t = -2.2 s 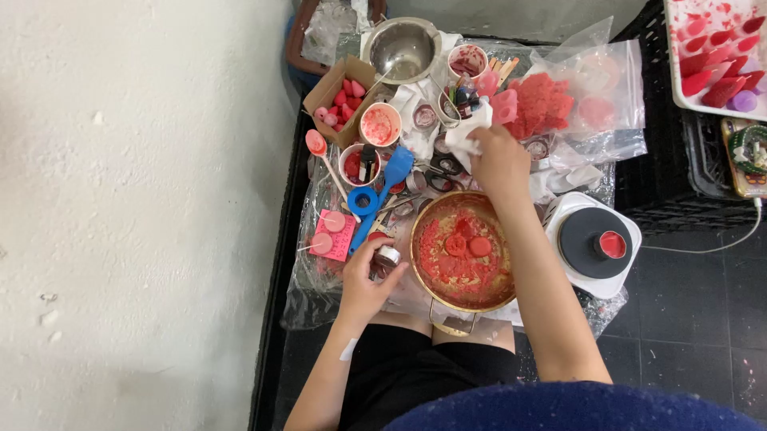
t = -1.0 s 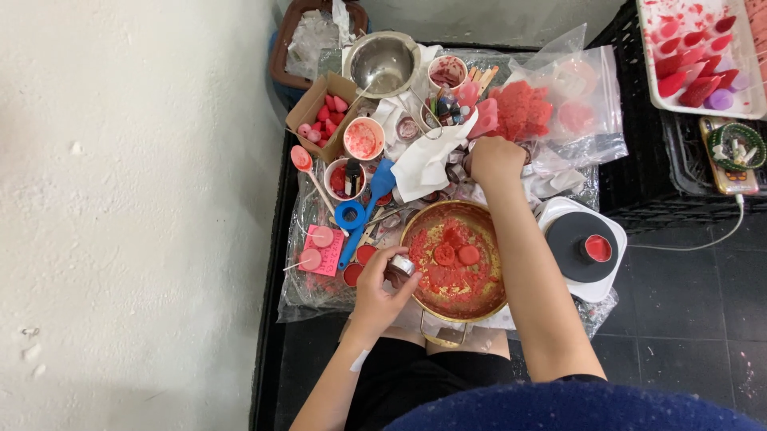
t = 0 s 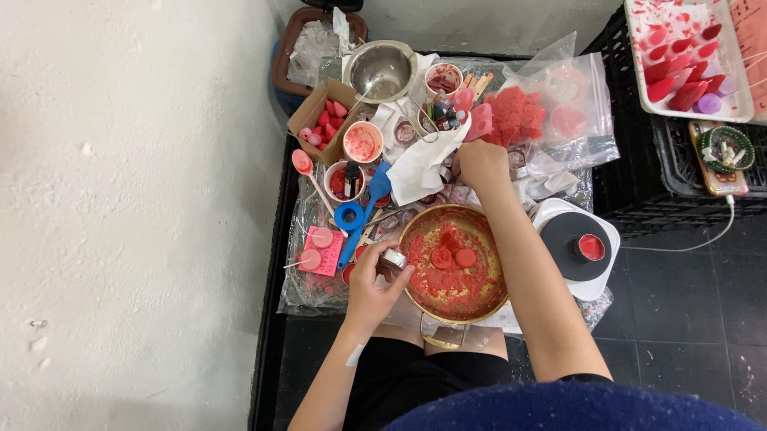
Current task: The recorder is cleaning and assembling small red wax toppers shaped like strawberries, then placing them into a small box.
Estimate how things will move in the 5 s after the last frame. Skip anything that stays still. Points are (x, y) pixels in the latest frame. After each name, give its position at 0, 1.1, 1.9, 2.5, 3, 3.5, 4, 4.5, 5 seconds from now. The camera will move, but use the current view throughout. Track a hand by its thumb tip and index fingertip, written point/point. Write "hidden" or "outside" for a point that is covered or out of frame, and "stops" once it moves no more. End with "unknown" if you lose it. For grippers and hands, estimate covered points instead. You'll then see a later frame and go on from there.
silver tealight tin with red wax: (391, 263) (411, 258) (449, 248) stops
left hand: (413, 268)/(398, 244) (429, 267)/(415, 242) (458, 258)/(454, 241) stops
right hand: (465, 174)/(459, 173) (481, 142)/(489, 146) (475, 256)/(471, 247) stops

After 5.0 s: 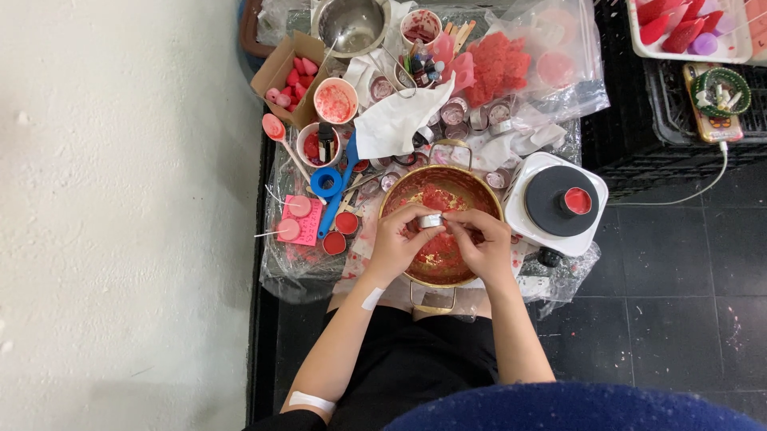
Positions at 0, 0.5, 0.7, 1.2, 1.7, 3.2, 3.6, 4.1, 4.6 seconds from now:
left hand: (441, 229)/(437, 216) (443, 230)/(439, 216) (442, 229)/(438, 216) (442, 231)/(439, 217) (441, 229)/(438, 212) (430, 228)/(422, 217) stops

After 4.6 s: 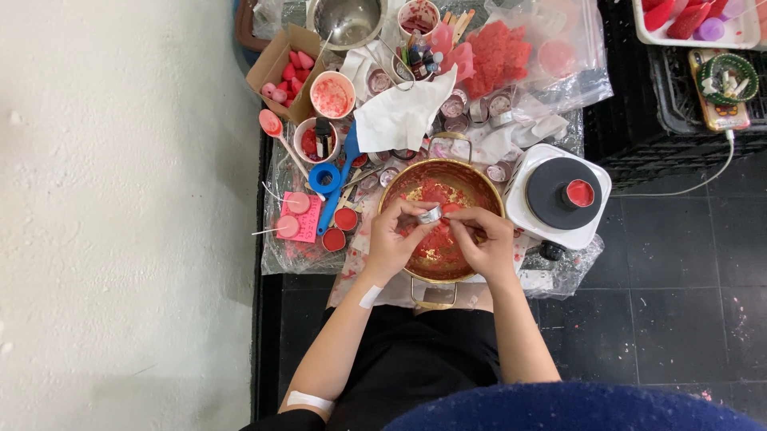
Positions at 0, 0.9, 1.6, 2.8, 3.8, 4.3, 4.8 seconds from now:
white paper tissue: (399, 116) (399, 116) (399, 116) (382, 138) (394, 125) (411, 129) (404, 136)
silver tealight tin with red wax: (429, 215) (426, 218) (414, 211) (387, 159) (383, 147) (384, 138) (513, 154)
left hand: (433, 223)/(422, 217) (432, 223)/(422, 216) (422, 219)/(410, 209) (392, 167)/(384, 146) (390, 155)/(391, 147) (391, 138)/(377, 130) (525, 162)/(526, 153)
right hand: (455, 222)/(452, 215) (448, 227)/(446, 220) (431, 233)/(432, 222) (406, 162)/(401, 148) (394, 170)/(388, 138) (399, 163)/(407, 151) (407, 221)/(415, 200)

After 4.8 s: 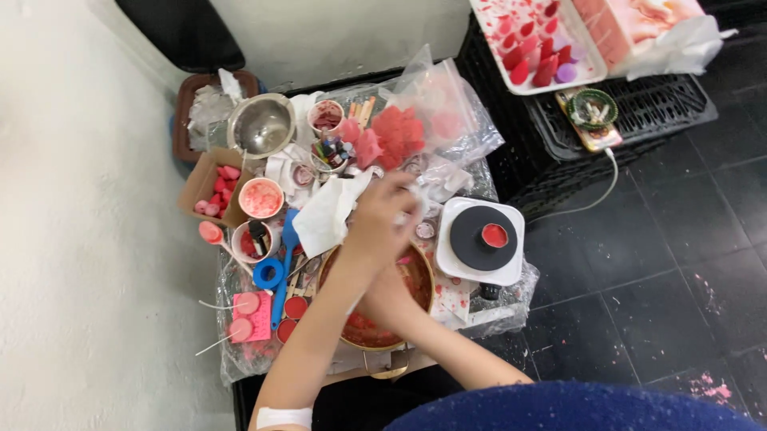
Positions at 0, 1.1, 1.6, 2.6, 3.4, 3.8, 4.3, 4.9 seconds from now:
silver tealight tin with red wax: (407, 206) (477, 237) stops
thin metal pick: hidden hidden hidden hidden (398, 252) (396, 251) (379, 256) (379, 253)
left hand: (417, 211)/(413, 205) (471, 250)/(483, 219) (470, 253)/(489, 201) (362, 318)/(353, 305) (305, 322)/(291, 304) (307, 313)/(290, 298) (307, 320)/(288, 303) (302, 317)/(289, 302)
right hand: (341, 284)/(343, 263) (341, 295)/(339, 284) (341, 292)/(338, 283) (387, 263)/(374, 279) (392, 260)/(380, 267) (391, 260)/(380, 268) (383, 270)/(382, 272) (387, 263)/(377, 259)

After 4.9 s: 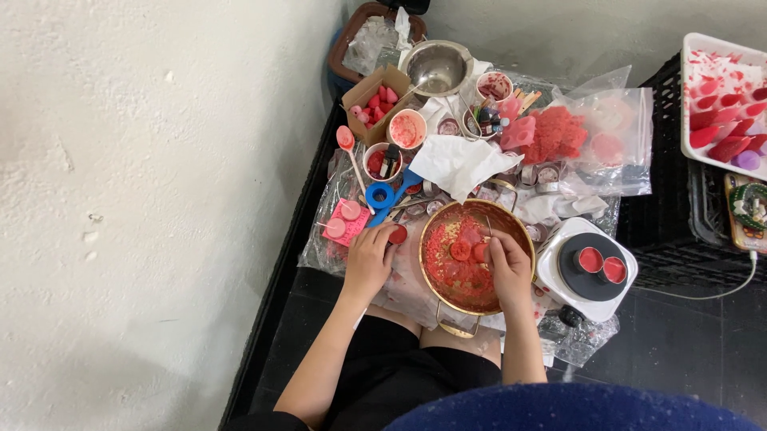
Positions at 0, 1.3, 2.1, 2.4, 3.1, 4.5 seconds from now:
left hand: (395, 246)/(394, 227) (375, 254)/(372, 240) (326, 126)/(322, 126) (362, 115)/(349, 109) (357, 135)/(362, 109) (336, 250)/(331, 216)
right hand: (493, 241)/(483, 233) (404, 222)/(410, 217) (407, 129)/(419, 106) (395, 116)/(412, 103) (400, 114)/(405, 113) (407, 155)/(404, 137)

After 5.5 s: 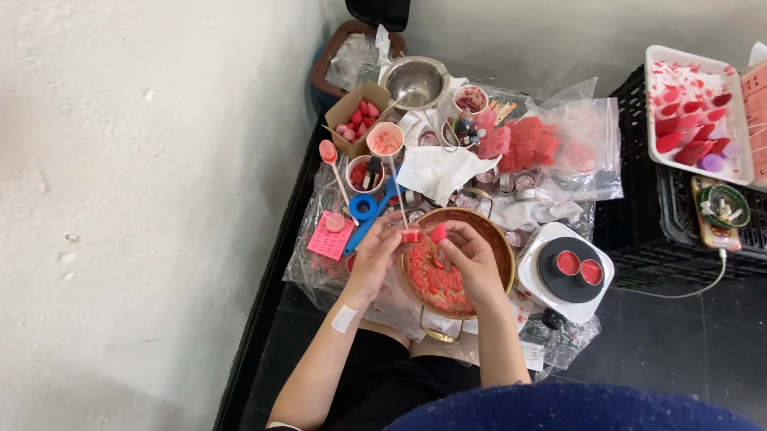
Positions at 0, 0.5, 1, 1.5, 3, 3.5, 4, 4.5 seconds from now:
pinkish-red wax strawberry: (439, 232) (459, 231) (459, 239) (461, 243) (444, 235) (429, 164) hidden hidden
pink wax disc with wick: (410, 235) (423, 238) (424, 240) (428, 242) (428, 243) (386, 228) (373, 207) (371, 207)
left hand: (398, 234)/(399, 212) (414, 237)/(418, 217) (418, 242)/(420, 218) (421, 246)/(421, 218) (428, 254)/(419, 222) (382, 232)/(379, 207) (360, 202)/(364, 188) (359, 200)/(365, 188)
right hand: (443, 242)/(440, 229) (475, 232)/(456, 224) (471, 246)/(465, 229) (471, 252)/(472, 236) (440, 250)/(452, 232) (430, 174)/(434, 158) (360, 122)/(358, 109) (352, 111)/(347, 98)

